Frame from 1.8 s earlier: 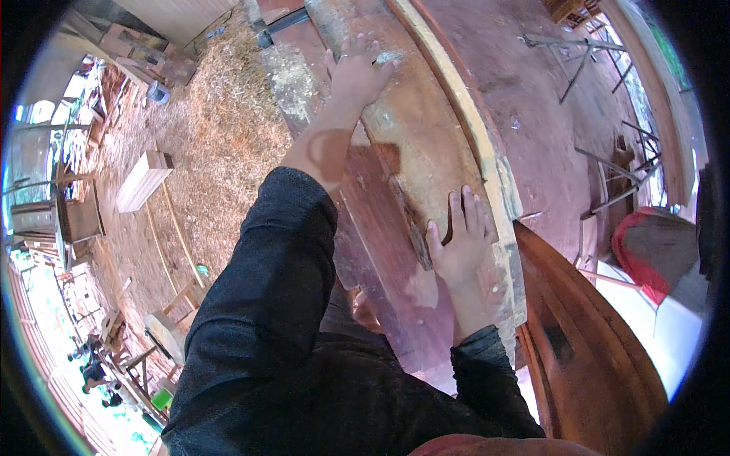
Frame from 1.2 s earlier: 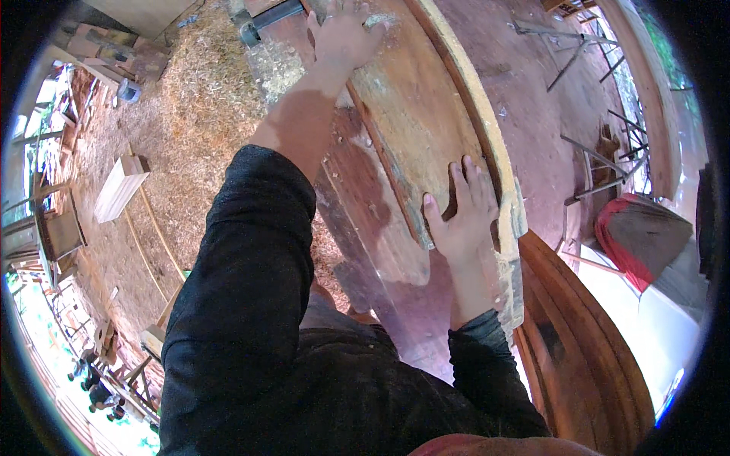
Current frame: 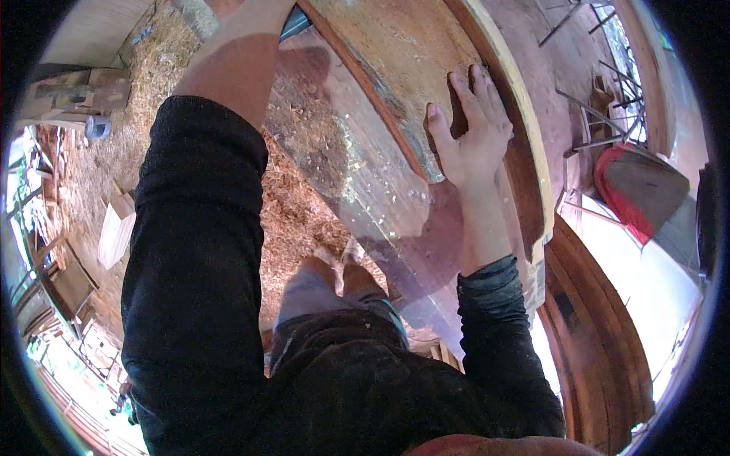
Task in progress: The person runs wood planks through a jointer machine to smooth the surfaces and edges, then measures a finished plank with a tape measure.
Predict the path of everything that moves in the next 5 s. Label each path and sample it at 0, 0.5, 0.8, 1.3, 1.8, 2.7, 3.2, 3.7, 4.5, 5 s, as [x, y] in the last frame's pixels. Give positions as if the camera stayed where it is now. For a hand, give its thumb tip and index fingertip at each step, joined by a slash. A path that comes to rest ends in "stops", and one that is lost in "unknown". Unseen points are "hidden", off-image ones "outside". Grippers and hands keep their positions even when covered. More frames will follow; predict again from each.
thick wooden plank: [386, 34] outside outside outside outside outside outside outside [425, 268] [459, 211]
right hand: [435, 107]/[456, 75] [407, 58]/[429, 27] [382, 26]/outside outside outside outside [153, 1]/outside [220, 148]/[276, 47] [454, 350]/[486, 336] [460, 304]/[498, 299]

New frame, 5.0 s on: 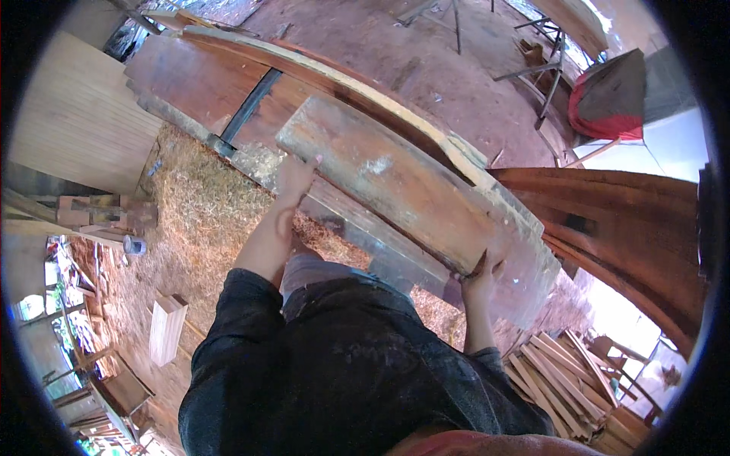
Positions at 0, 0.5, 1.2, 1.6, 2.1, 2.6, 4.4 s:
thick wooden plank: [391, 182] [380, 158] [356, 139] [340, 132] [321, 118] [301, 106] [254, 81]
left hand: [320, 157]/[308, 163] [330, 117]/[313, 102] [306, 102]/[296, 93] [296, 94]/[287, 86] [278, 86]/[270, 79] [260, 77]/[253, 70] [209, 52]/[206, 49]
right hand: [458, 269]/[489, 246] [446, 237]/[471, 208] [425, 208]/[430, 183] [411, 195]/[416, 173] [386, 179]/[391, 158] [359, 163]/[363, 141] [272, 102]/[274, 86]

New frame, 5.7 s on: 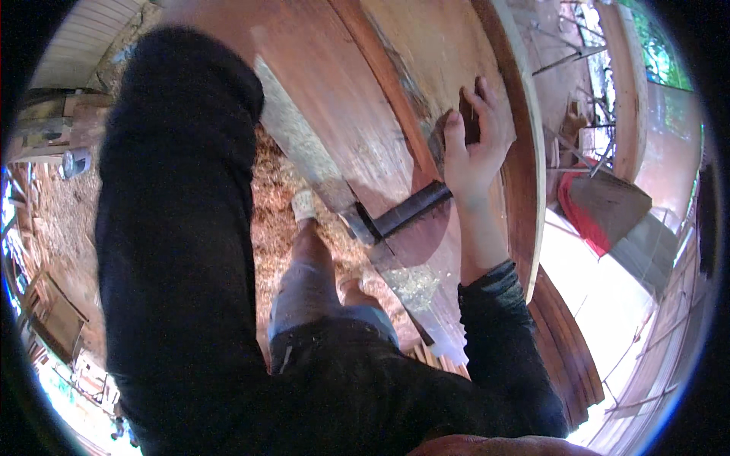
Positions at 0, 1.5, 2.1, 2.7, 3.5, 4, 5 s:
thick wooden plank: [416, 28] [328, 70] [395, 286] [452, 327] [474, 282] [483, 272] [489, 265]
left hand: outside [313, 281]/[302, 261] [394, 172]/[316, 124] [453, 307]/[434, 278] [461, 249]/[430, 239] [467, 226]/[431, 214] [502, 257]/[507, 234]
right hand: [456, 111]/[469, 89] [344, 212]/[388, 169] [411, 387]/[444, 346] [460, 366]/[475, 361] [458, 332]/[488, 328] [468, 326]/[493, 317] [481, 324]/[501, 313]

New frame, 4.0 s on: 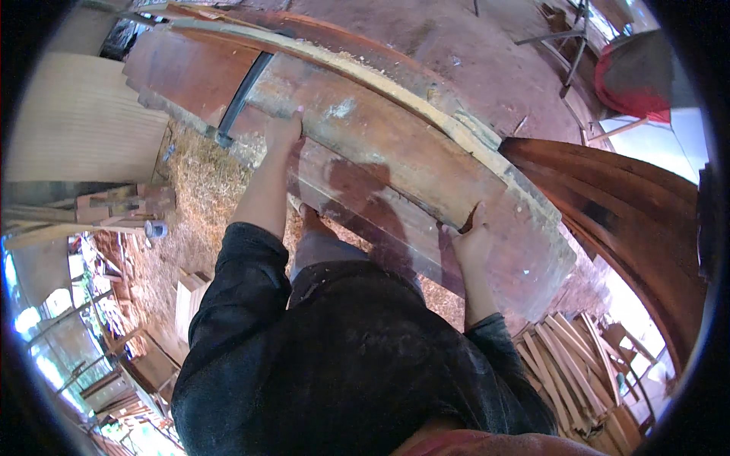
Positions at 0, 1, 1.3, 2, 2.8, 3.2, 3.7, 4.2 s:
thick wooden plank: [371, 135] [383, 128] [373, 136] [349, 122] [319, 98] [307, 100] [293, 99] [282, 97]
left hand: [301, 106]/[283, 122] [348, 101]/[336, 83] [331, 98]/[323, 83] [291, 86]/[283, 74] [280, 69]/[273, 60] [258, 72]/[249, 62] [251, 68]/[241, 58] [239, 64]/[230, 57]
right hand: [447, 227]/[484, 201] [479, 222]/[499, 193] [458, 216]/[458, 189] [415, 196]/[421, 165] [386, 169]/[396, 128] [364, 166]/[379, 124] [347, 159]/[364, 117] [328, 149]/[345, 109]

